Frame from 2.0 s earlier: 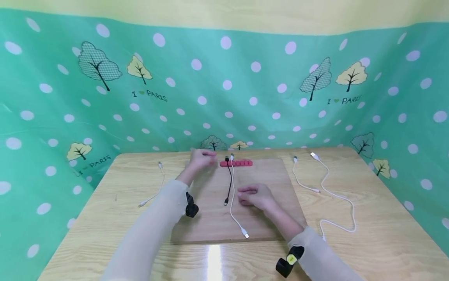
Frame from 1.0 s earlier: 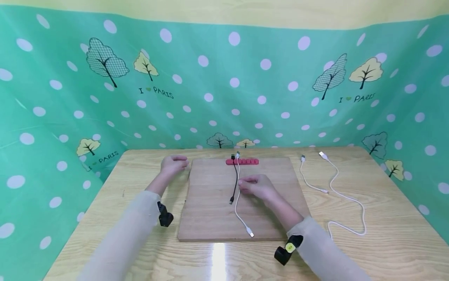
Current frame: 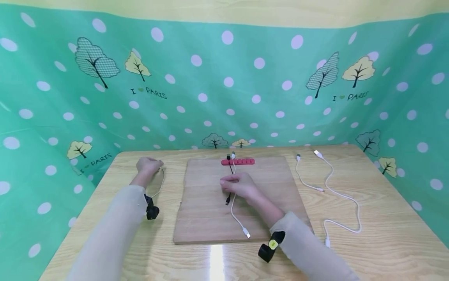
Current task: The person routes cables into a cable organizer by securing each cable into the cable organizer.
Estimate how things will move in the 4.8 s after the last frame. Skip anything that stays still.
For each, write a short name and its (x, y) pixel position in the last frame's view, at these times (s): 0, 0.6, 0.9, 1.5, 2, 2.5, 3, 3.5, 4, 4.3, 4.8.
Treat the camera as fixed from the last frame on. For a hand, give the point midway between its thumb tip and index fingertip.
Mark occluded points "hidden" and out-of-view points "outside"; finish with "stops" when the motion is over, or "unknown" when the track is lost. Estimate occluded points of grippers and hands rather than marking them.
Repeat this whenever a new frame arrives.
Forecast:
short white USB cable: (161, 186) (161, 183) (164, 182) (168, 185) (168, 188) (175, 187) (187, 185) (192, 184) (194, 182) (196, 181) (204, 177)
left hand: (154, 164) (157, 167) (161, 166) (167, 163) (168, 163) (172, 162) (178, 160) (181, 158) (183, 155) (186, 154) (194, 152)
right hand: (218, 183) (213, 182) (211, 180) (205, 181) (200, 186) (197, 188) (192, 188) (185, 187) (184, 190) (185, 190) (193, 190)

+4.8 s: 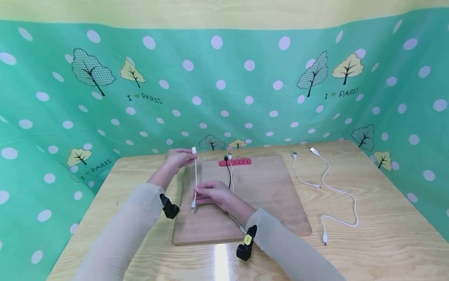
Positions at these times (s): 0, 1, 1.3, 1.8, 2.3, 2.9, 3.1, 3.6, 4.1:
short white USB cable: (196, 178) (221, 174) (228, 172) (237, 172) (236, 173) (237, 172) (237, 173) (236, 174) (238, 177)
left hand: (191, 154) (213, 149) (223, 146) (230, 149) (231, 151) stops
right hand: (191, 191) (220, 190) (227, 190) (238, 192) (238, 191) (237, 187) (236, 188) (236, 189) (239, 193)

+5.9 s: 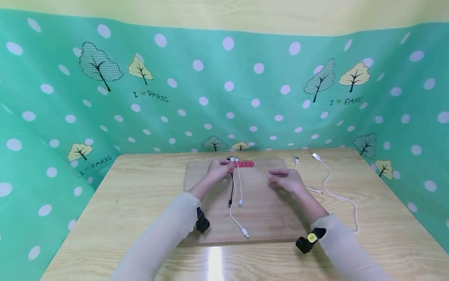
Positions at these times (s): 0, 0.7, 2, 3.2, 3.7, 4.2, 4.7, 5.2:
short white USB cable: (309, 188) (309, 188) (297, 182) (306, 182) (308, 182) (310, 183) (298, 173) (283, 170)
left hand: (230, 165) (231, 170) (247, 176) (255, 173) (261, 172) (267, 171) (268, 166) (279, 170)
right hand: (268, 176) (285, 168) (295, 167) (296, 170) unknown

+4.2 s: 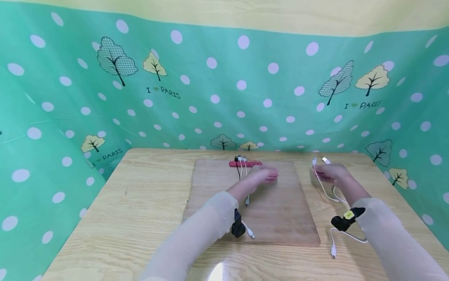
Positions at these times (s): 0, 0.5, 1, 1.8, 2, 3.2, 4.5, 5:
short white USB cable: (323, 187) (312, 177) (297, 173) (285, 174) (278, 173) (258, 173) (253, 175) (256, 176)
left hand: (277, 172) (278, 168) (289, 173) (280, 191) (273, 190) (256, 189) (251, 194) (253, 197)
right hand: (312, 169) (304, 161) (292, 156) (283, 153) (280, 152) (255, 153) (247, 157) (248, 156)

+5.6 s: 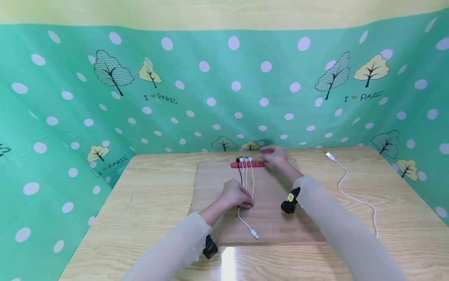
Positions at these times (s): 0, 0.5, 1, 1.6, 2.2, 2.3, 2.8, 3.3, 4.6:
long white USB cable: (372, 207) (372, 207) (372, 207) (372, 207) (372, 207) (372, 207) (374, 220) (373, 220) (365, 212)
left hand: (250, 202) (252, 194) (258, 184) (263, 176) (272, 175) (272, 176) (274, 177) (277, 179) (294, 186)
right hand: (258, 154) (272, 154) (288, 155) (306, 155) (326, 155) (329, 156) (340, 160) (342, 167) (336, 163)

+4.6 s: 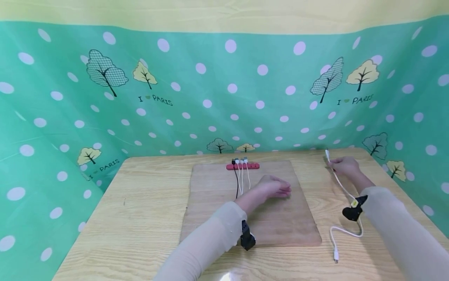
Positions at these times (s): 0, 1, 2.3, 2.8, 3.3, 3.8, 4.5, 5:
long white USB cable: (358, 212) (320, 236) (293, 225) (283, 222) (279, 220) (275, 222) (269, 217) (267, 218)
left hand: (289, 187) (293, 178) (285, 196) (273, 198) (270, 196) (268, 205) (264, 211) (263, 214)
right hand: (330, 165) (292, 155) (261, 145) (252, 146) (246, 148) (250, 148) (253, 148) (253, 152)

